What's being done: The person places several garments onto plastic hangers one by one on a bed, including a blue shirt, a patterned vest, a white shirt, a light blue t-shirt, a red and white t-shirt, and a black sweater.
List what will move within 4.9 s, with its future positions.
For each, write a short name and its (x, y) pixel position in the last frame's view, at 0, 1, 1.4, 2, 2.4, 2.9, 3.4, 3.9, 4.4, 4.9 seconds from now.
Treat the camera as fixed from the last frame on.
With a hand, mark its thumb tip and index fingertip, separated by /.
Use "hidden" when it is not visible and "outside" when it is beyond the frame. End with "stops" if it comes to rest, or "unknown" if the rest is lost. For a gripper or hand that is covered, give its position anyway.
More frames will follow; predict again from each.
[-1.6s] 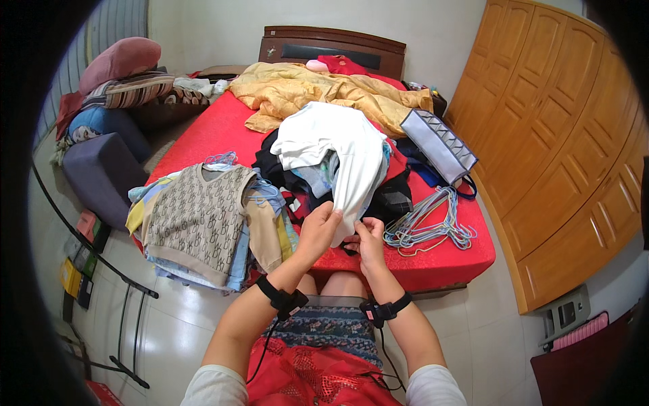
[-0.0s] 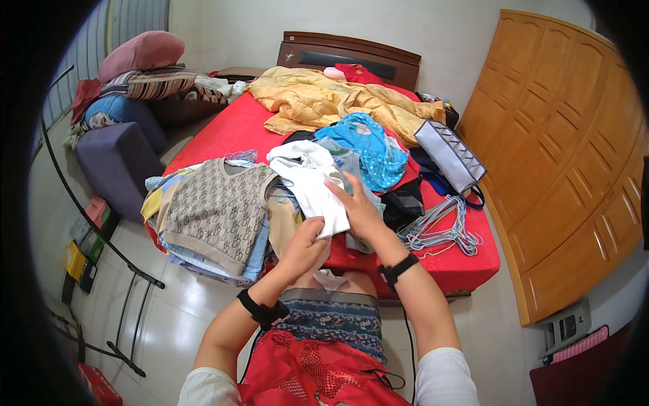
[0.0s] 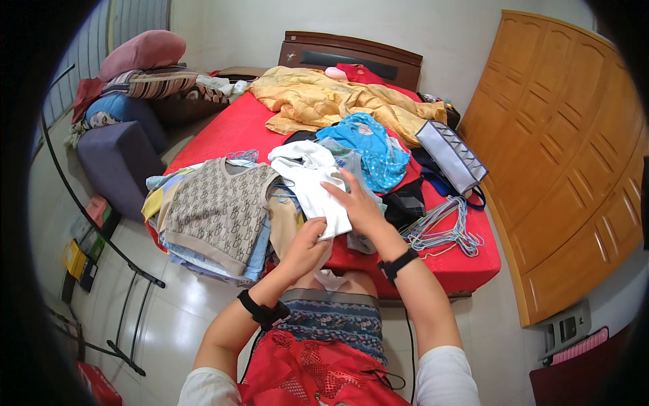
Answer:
white long-sleeved shirt: (312, 183) (317, 223) (314, 222) (359, 227) (358, 254) (352, 281) (352, 283) (349, 280) stops
left hand: (326, 242)/(326, 230) (288, 224)/(296, 218) (289, 234)/(293, 229) (272, 223)/(275, 218) (281, 208)/(278, 214) (321, 243)/(308, 252) (331, 253)/(320, 259) (330, 257)/(320, 263) (329, 256)/(320, 263) (325, 257)/(315, 263)
right hand: (341, 204)/(330, 187) (443, 209)/(442, 198) (355, 251)/(340, 225) (433, 219)/(426, 205) (440, 243)/(430, 242) (407, 257)/(402, 269) (436, 239)/(434, 246) (442, 239)/(444, 241) (451, 237)/(455, 235) (450, 241)/(454, 238)

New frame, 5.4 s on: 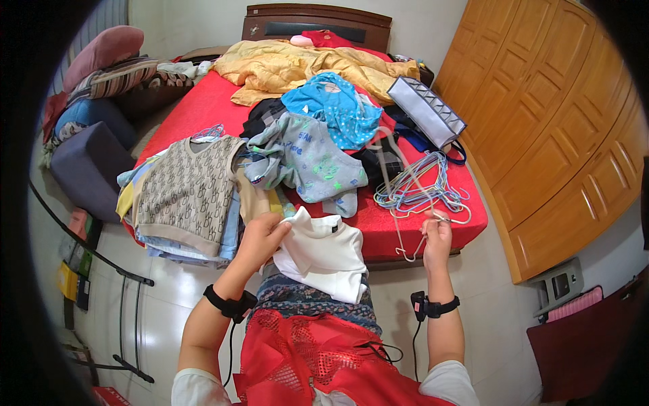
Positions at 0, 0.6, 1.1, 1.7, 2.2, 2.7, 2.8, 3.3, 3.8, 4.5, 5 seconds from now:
white long-sleeved shirt: (320, 254) (319, 257) (320, 256) (321, 258) (321, 258) (320, 257) (321, 257) (323, 259) (322, 261) (319, 267) (318, 255)
white plastic hanger: (418, 225) (383, 236) (383, 234) (383, 242) (381, 239) (380, 239) (380, 239) (368, 234) (360, 231) (340, 227) (341, 222)
left hand: (288, 226)/(278, 229) (286, 230)/(282, 225) (284, 229)/(282, 226) (285, 228)/(284, 226) (289, 235)/(284, 229) (292, 231)/(281, 227) (292, 231)/(282, 228) (303, 229)/(297, 222) (307, 229)/(303, 223) (330, 232)/(323, 226) (308, 224)/(308, 215)
right hand: (431, 217)/(427, 213) (404, 233)/(400, 233) (404, 232)/(401, 234) (398, 236)/(395, 237) (391, 229)/(388, 231) (391, 229)/(386, 233) (392, 228)/(387, 232) (381, 222)/(377, 226) (375, 216)/(373, 221) (344, 226)/(342, 227) (354, 217)/(351, 216)

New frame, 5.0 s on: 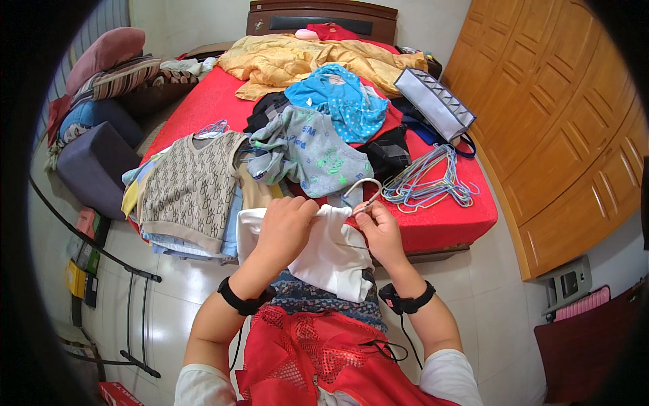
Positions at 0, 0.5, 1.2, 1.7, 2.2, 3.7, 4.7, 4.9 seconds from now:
white long-sleeved shirt: (322, 252) (322, 249) (321, 242) (338, 239) (337, 239) (335, 233) (271, 168) (229, 172)
white plastic hanger: (347, 218) (344, 215) (339, 200) (329, 201) (332, 205) (350, 197) (301, 79) (230, 87)
left hand: (312, 220)/(312, 211) (311, 218)/(309, 210) (294, 208)/(296, 202) (280, 207)/(282, 204) (283, 212)/(285, 207) (261, 204)/(263, 209) (235, 250)/(233, 227) (195, 263)/(194, 237)
right hand: (360, 213)/(357, 211) (344, 230)/(346, 217) (351, 273)/(359, 264) (408, 244)/(411, 239) (415, 233)/(414, 221) (416, 230)/(419, 225) (403, 147)/(393, 149) (344, 134)/(334, 139)

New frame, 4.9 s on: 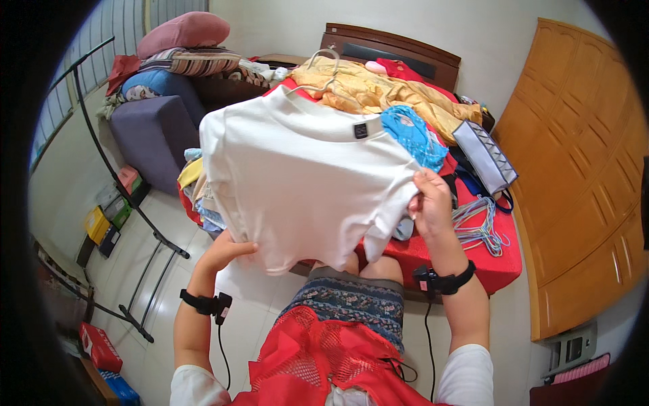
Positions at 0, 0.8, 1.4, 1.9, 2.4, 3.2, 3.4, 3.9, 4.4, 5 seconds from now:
white long-sleeved shirt: (304, 178) (263, 174) stops
white plastic hanger: (316, 104) (288, 137) (288, 137) (288, 137) (288, 137) hidden hidden hidden hidden hidden
grey printed sweatshirt: (404, 227) (404, 227) (380, 174) (385, 181) (392, 200) (391, 213) (399, 213) (396, 224) (388, 235) (394, 242)
left hand: (255, 247)/(256, 225) (273, 210)/(264, 176) (351, 211)/(347, 186) (358, 215)/(354, 201) (379, 259)/(389, 243) (363, 202)/(359, 194) (378, 225)/(373, 217) (380, 265)/(385, 260) (359, 246)/(379, 234) (351, 200)/(358, 194)
right hand: (418, 171)/(409, 172) (366, 181)/(370, 172) (388, 220)/(387, 205) (420, 212)/(419, 205) (402, 226)/(411, 210) (395, 238)/(406, 227) (385, 236)/(396, 226) (395, 242)/(399, 231) (383, 273)/(378, 266) (422, 257)/(418, 241)

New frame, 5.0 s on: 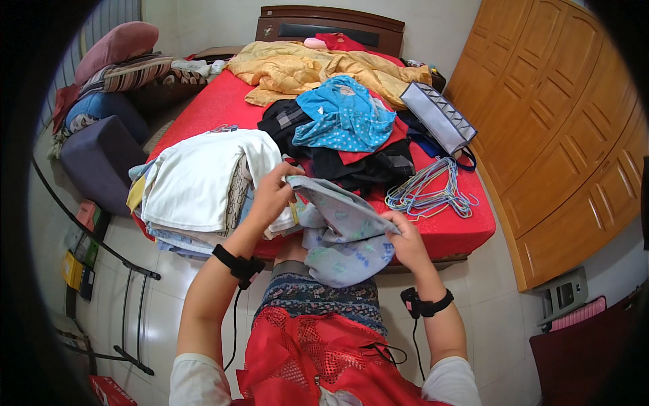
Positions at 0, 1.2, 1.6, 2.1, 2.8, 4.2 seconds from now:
grey printed sweatshirt: (343, 228) (335, 218) (336, 245) (339, 245) (333, 248) (330, 255)
blue plastic hanger: hidden hidden (441, 190) (438, 193) (441, 178) (380, 246)
left hand: (293, 187)/(299, 180) (284, 178)/(276, 180) (302, 209)/(301, 210) (297, 218)/(296, 217) (297, 232)/(294, 229) (283, 252)/(282, 247)
right hand: (382, 235)/(374, 218) (404, 184)/(395, 194) (413, 208)/(415, 211) (443, 200)/(444, 205) (448, 200)/(452, 196) (416, 244)/(409, 246)

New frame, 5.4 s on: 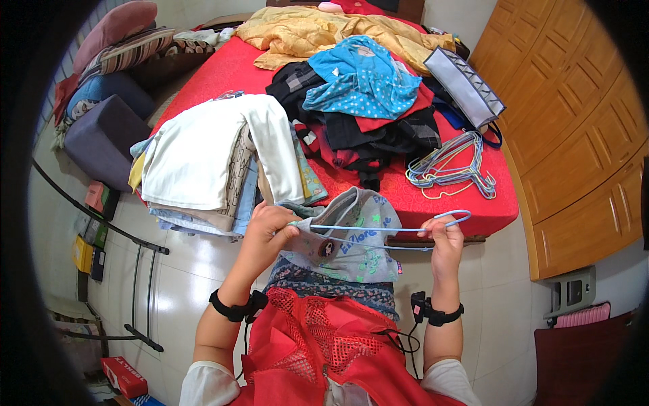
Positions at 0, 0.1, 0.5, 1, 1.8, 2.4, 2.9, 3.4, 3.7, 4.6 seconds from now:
grey printed sweatshirt: (345, 238) (344, 237) (345, 240) (346, 251) (345, 241) (339, 234) (356, 235) (350, 238) (347, 239) (353, 242)
blue plastic hanger: (396, 233) (393, 232) (382, 224) (361, 214) (372, 206) (351, 188) (348, 196) (339, 194) (330, 189) (352, 198)
left hand: (297, 230)/(298, 223) (299, 233)/(298, 224) (313, 223)/(308, 213) (348, 215)/(346, 205) (337, 204)/(340, 195) (312, 186)/(312, 181) (300, 196)/(302, 191) (296, 196)/(297, 189) (289, 192)/(290, 187) (314, 203)/(316, 195)
right hand: (441, 222)/(430, 229) (437, 219)/(427, 226) (412, 202)/(405, 210) (366, 205)/(362, 198) (391, 200)/(396, 189) (376, 249)/(386, 236) (434, 233)/(439, 228) (446, 227)/(433, 208) (444, 233)/(424, 233) (414, 224)/(416, 224)

